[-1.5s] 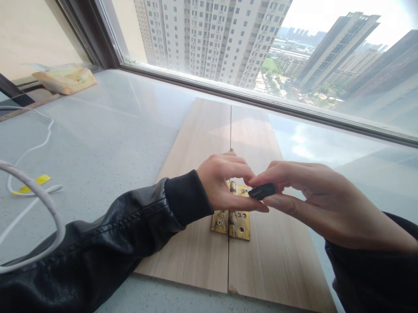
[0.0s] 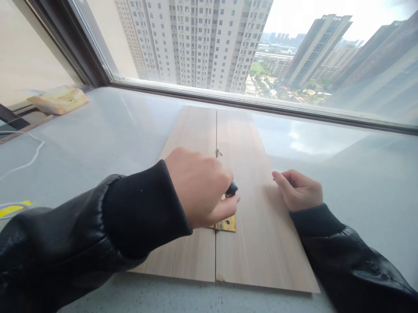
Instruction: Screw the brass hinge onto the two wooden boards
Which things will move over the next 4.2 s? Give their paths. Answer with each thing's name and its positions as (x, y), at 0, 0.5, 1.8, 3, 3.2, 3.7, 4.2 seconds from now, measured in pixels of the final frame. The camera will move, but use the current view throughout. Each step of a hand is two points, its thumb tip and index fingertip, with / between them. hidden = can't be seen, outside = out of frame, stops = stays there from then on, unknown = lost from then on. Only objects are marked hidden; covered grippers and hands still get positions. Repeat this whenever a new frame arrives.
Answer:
black-handled screwdriver: (231, 189) (233, 187) hidden hidden (223, 179) (231, 188) (225, 192)
left hand: (238, 194)/(210, 191) (246, 187)/(210, 191) (226, 201)/(209, 192) (236, 192)/(211, 187) (248, 184)/(207, 189) (238, 188)/(213, 191) (232, 193)/(210, 188)
right hand: (274, 172)/(278, 185) (274, 173)/(277, 186) (270, 174)/(275, 188) (262, 177)/(265, 168) stops

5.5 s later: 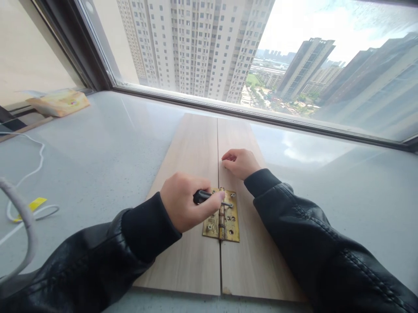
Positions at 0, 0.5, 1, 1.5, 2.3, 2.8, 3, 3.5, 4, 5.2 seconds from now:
black-handled screwdriver: (209, 199) (178, 174) (174, 174) (175, 177) stops
small metal screw: hidden (257, 197) (273, 197) (270, 197) (236, 216) (234, 217) stops
left hand: (222, 194)/(201, 207) (185, 167)/(176, 184) (181, 165)/(176, 178) (182, 169)/(174, 184) stops
right hand: (224, 162)/(222, 162) (262, 189)/(263, 190) (278, 192)/(279, 194) (276, 192)/(278, 193) (244, 217)/(242, 216) (245, 221)/(238, 221) (245, 223)/(237, 221) (236, 217)/(245, 226) (237, 222)/(228, 208) (240, 222)/(234, 221)

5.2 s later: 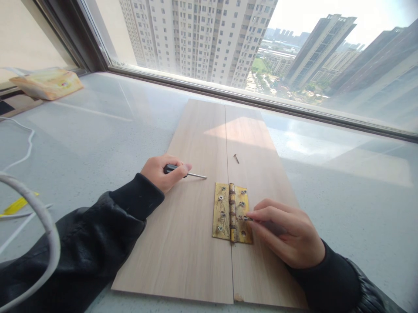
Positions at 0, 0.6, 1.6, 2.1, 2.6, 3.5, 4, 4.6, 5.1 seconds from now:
black-handled screwdriver: (183, 172) (183, 172) (183, 172) (187, 172) (297, 183) (276, 215) (279, 223) (280, 224) (277, 216)
left hand: (190, 165)/(181, 178) (190, 165)/(181, 178) (190, 165)/(181, 178) (197, 162)/(185, 179) (297, 171)/(234, 188) (223, 154)/(205, 162) stops
right hand: (256, 223)/(249, 222) (254, 221)/(249, 220) (254, 220)/(250, 222) (271, 211)/(270, 198) (286, 199)/(283, 156) (292, 217)/(271, 201) (287, 231)/(277, 218) (301, 236)/(278, 217) (276, 220)/(277, 209)

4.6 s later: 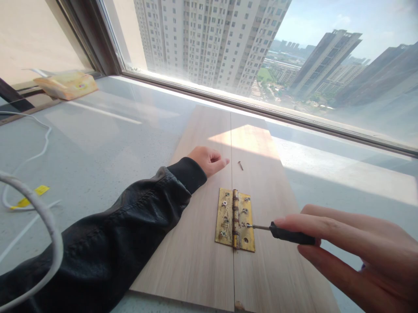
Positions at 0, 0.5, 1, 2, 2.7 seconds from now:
black-handled screwdriver: (284, 232) (281, 224) stops
right hand: (304, 246)/(283, 226) (280, 228)/(281, 218) (304, 236)/(288, 213) (301, 238)/(286, 218) (285, 231)/(291, 220)

